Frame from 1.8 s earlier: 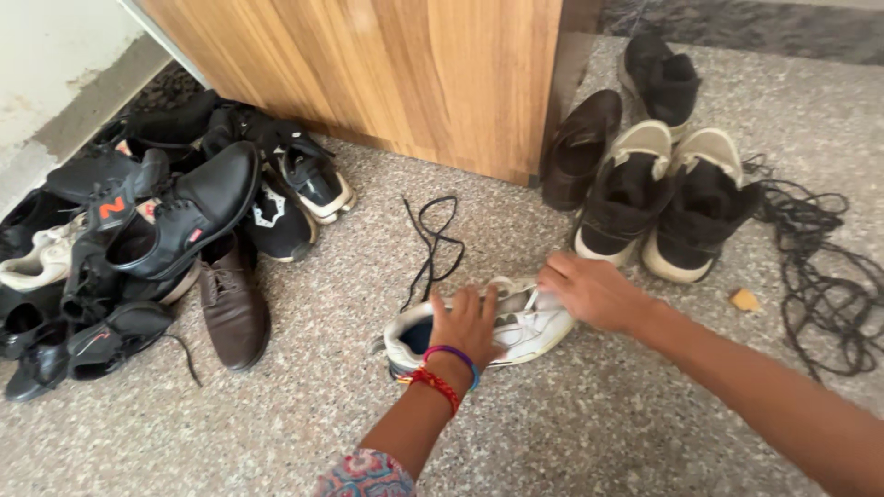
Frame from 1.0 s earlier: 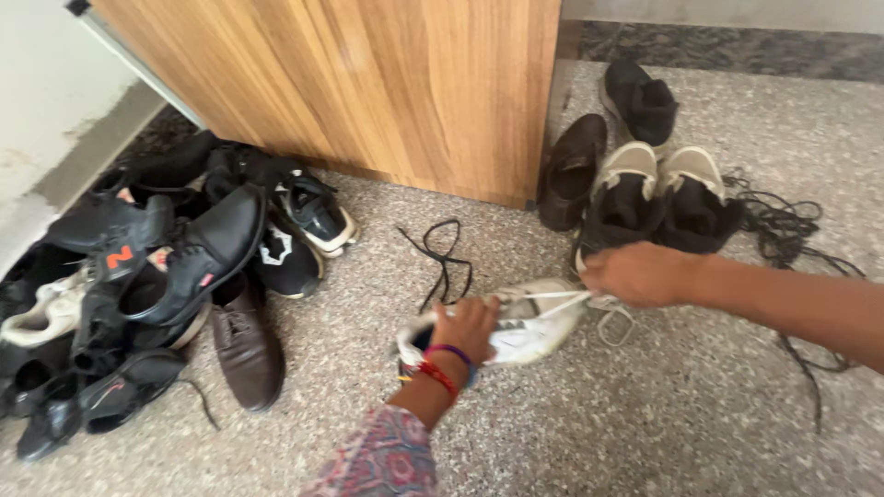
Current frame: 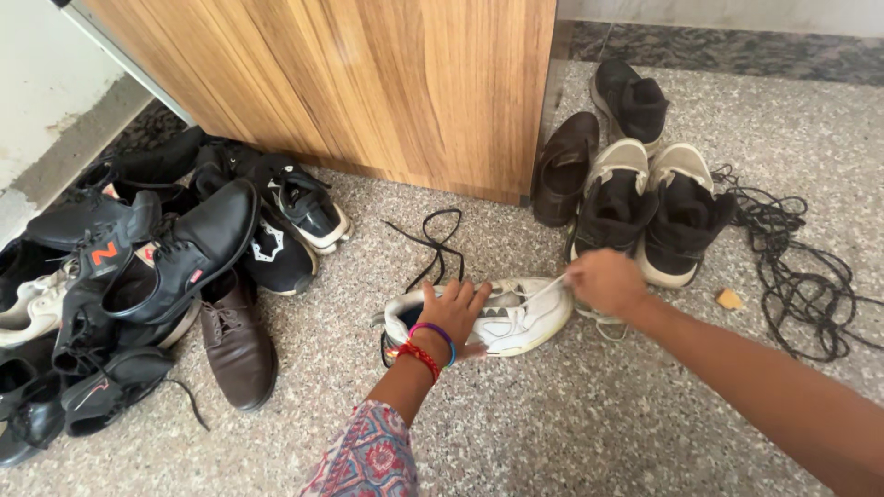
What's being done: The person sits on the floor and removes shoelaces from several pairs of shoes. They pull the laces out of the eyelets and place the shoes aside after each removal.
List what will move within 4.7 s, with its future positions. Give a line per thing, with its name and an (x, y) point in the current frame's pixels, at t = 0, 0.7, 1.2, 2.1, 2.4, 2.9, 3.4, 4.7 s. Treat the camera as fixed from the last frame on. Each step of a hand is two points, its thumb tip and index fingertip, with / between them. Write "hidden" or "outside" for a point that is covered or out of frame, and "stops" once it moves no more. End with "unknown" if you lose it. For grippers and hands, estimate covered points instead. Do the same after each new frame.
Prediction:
white sneaker: (486, 319) (487, 328) (503, 316) (504, 317) (488, 324) (502, 320) stops
white shoelace: (555, 290) (531, 305) (540, 294) (601, 309) (595, 297) (668, 256) (859, 217) (849, 274)
left hand: (485, 356)/(487, 282) (494, 349)/(486, 287) (514, 336)/(496, 279) (514, 335)/(497, 274) (545, 307)/(528, 268) (654, 278)/(646, 246) (840, 277)/(874, 233) (489, 304)/(463, 291)
right hand: (570, 281)/(573, 281) (536, 308)/(537, 310) (539, 278)/(539, 275) (595, 285)/(597, 276) (594, 325)/(610, 287) (665, 269)/(660, 263) outside (518, 334)/(492, 286)

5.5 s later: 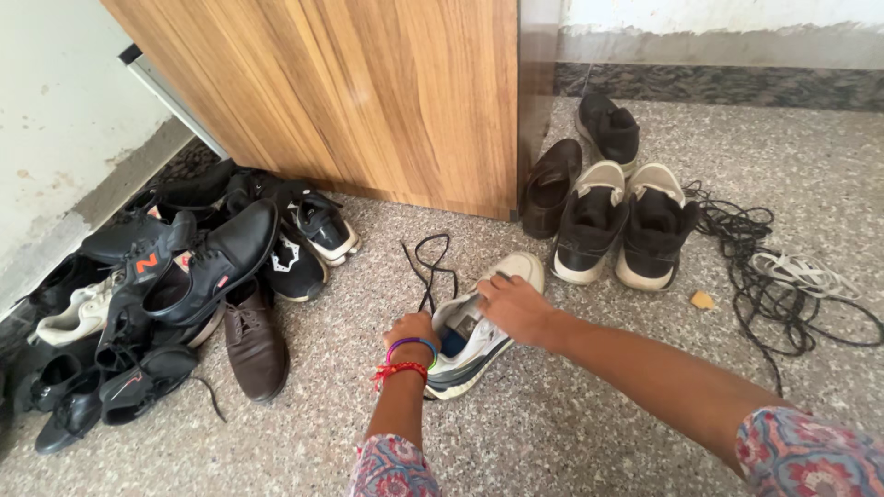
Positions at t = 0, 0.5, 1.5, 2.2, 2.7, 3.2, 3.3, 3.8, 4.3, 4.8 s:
white sneaker: (477, 329) (516, 245) (606, 178) stops
black shoelace: (431, 268) (431, 268) (431, 268) (431, 268) (436, 287) (456, 293) (458, 292) (515, 296) (704, 281) (738, 253)
left hand: (432, 333)/(425, 324) (480, 293)/(458, 283) (579, 166)/(569, 187) (483, 294)/(474, 293) (418, 344)/(407, 333) (438, 343)/(435, 345) (445, 343)/(444, 342) (489, 307)/(492, 305) (669, 260)/(667, 254) (700, 276)/(700, 261)
right hand: (501, 318)/(489, 308) (545, 251)/(537, 244) (603, 224)/(631, 170) (511, 276)/(506, 263) (453, 318)/(418, 305) (463, 333)/(456, 331) (467, 336)/(463, 332) (531, 268)/(536, 276) (705, 221)/(702, 229) (714, 267)/(751, 261)

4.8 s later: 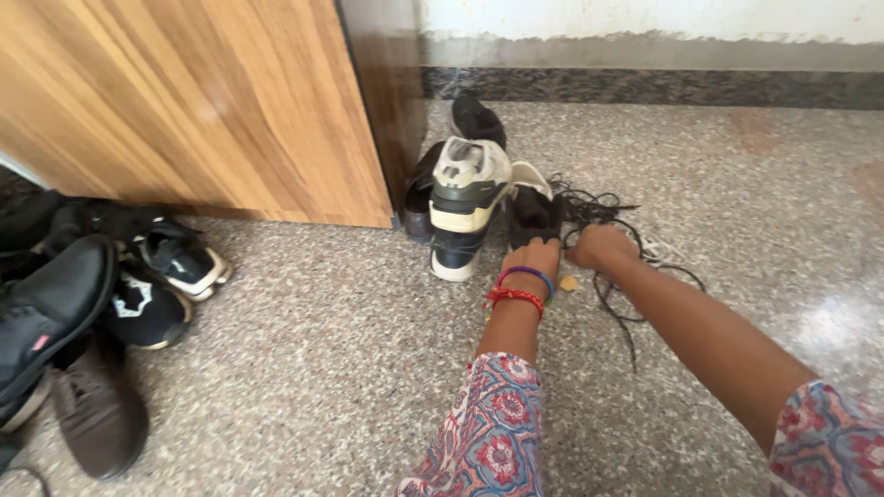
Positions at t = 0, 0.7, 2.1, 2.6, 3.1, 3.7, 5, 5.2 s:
black sneaker with white sole: (142, 308) (142, 308) (177, 317) (295, 301) (292, 299) (352, 293) (406, 288) (406, 288)
left hand: (549, 266)/(549, 251) (239, 340)/(223, 322) (198, 397)/(166, 381) (221, 356)/(208, 332) (243, 355)/(229, 335) (262, 340)/(265, 337) (226, 344)/(215, 322) (229, 348)/(217, 327)
right hand: (563, 253)/(593, 243) (243, 346)/(230, 311) (217, 350)/(178, 318) (347, 299)/(347, 285) (231, 381)/(206, 334) (290, 340)/(334, 316) (242, 313)/(217, 297) (225, 275)/(186, 255)

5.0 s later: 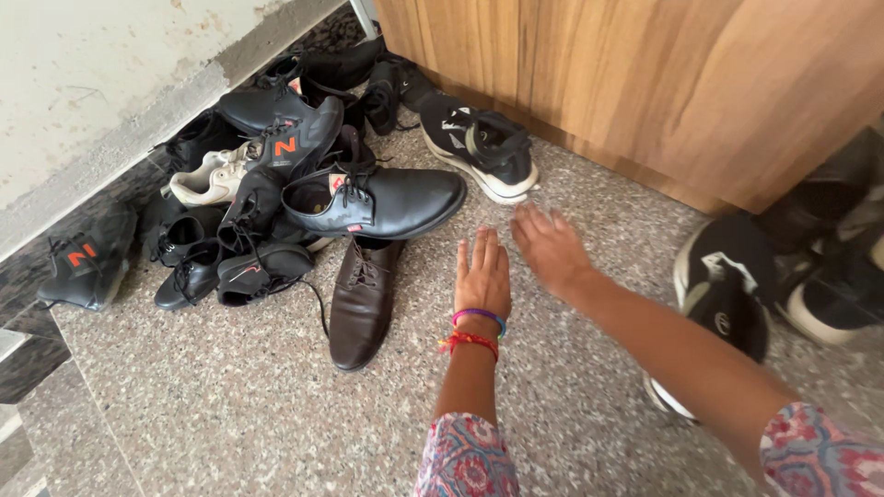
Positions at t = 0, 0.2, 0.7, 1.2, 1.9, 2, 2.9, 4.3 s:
black sneaker with white sole: (478, 149) (478, 149) (503, 153) (537, 256) (552, 350) (552, 347) (548, 352) (556, 362)
black shoelace: hidden hidden hidden hidden (569, 335) (566, 325) (543, 311) (532, 306)
left hand: (500, 270)/(497, 241) (494, 272)/(489, 243) (488, 268)/(481, 241) (498, 260)/(493, 230) (531, 319)/(524, 304) (526, 325)/(518, 306) (510, 308)/(519, 286) (521, 248)/(500, 257)
right hand: (531, 247)/(513, 217) (531, 197)/(505, 157) (519, 199)/(517, 182) (534, 306)/(541, 285) (567, 316)/(559, 313) (582, 300)/(572, 294) (539, 288)/(534, 292) (553, 262)/(549, 234)

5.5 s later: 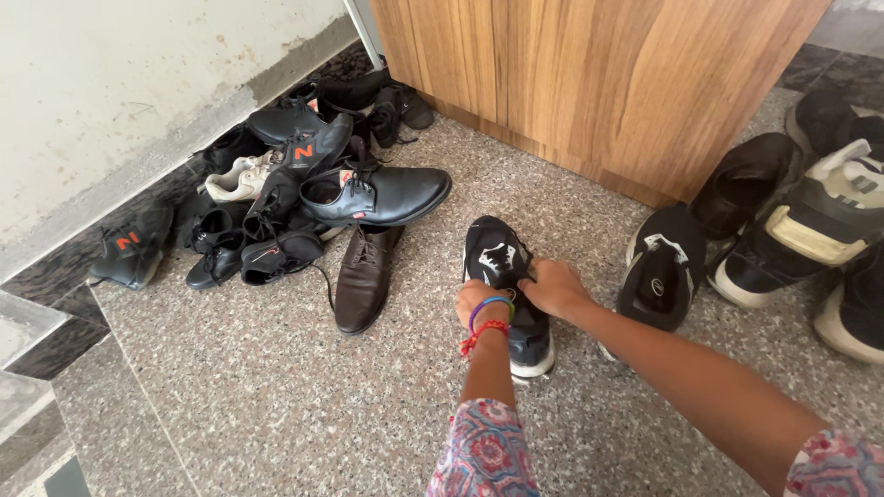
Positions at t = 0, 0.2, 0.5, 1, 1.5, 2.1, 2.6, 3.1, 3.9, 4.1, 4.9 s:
black sneaker with white sole: (508, 294) (505, 294) (512, 292) (519, 288) (526, 296) (527, 299) (526, 300) (523, 290) (531, 285) (530, 291) (532, 321)
black shoelace: (514, 277) (512, 275) (516, 273) (522, 258) (523, 244) (562, 249) (530, 281) (525, 278) (532, 265) (534, 273) (538, 287)
left hand: (509, 294)/(485, 296) (503, 291)/(476, 293) (510, 288)/(495, 268) (518, 273)/(507, 268) (519, 253)/(509, 262) (418, 210)/(426, 226) (528, 290)/(498, 296) (528, 293)/(507, 297) (516, 276)/(498, 274) (526, 288)/(517, 261) (539, 275)/(525, 275)
right hand: (523, 283)/(527, 272) (522, 279)/(528, 269) (524, 285)/(519, 264) (526, 270)/(527, 264) (525, 223)/(526, 230) (649, 121)/(639, 128) (540, 284)/(555, 277) (536, 284)/(548, 241) (544, 273)/(547, 243) (544, 292)/(543, 256) (540, 306)/(537, 282)

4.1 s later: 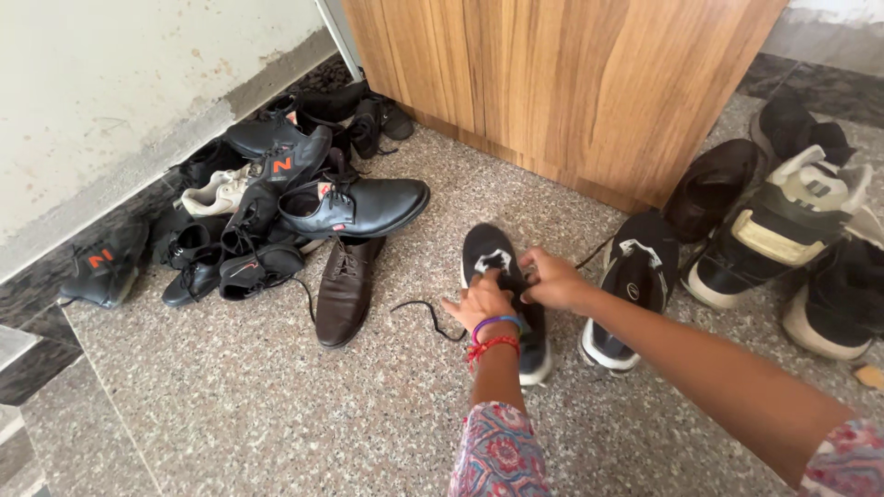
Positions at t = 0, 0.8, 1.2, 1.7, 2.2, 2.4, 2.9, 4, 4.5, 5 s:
black sneaker with white sole: (508, 301) (510, 330) (514, 326) (510, 319) (508, 323) (508, 328) (482, 292) (483, 297) (488, 290) (494, 290)
black shoelace: (514, 283) (517, 296) (516, 295) (524, 291) (513, 291) (518, 287) (485, 276) (493, 311) (496, 298) (502, 296)
left hand: (506, 297)/(497, 271) (518, 285)/(504, 285) (518, 307)/(507, 291) (514, 299)/(508, 298) (515, 304)/(500, 295) (524, 295)/(511, 294) (456, 258)/(475, 273) (489, 319)/(472, 278) (504, 324)/(483, 272) (495, 325)/(493, 280)
right hand: (524, 301)/(522, 266) (520, 315)/(517, 292) (526, 307)/(521, 291) (529, 295)/(521, 287) (517, 294)/(513, 287) (527, 289)/(523, 285) (494, 260)/(488, 253) (504, 304)/(500, 296) (496, 279)/(510, 275) (513, 289)/(516, 291)

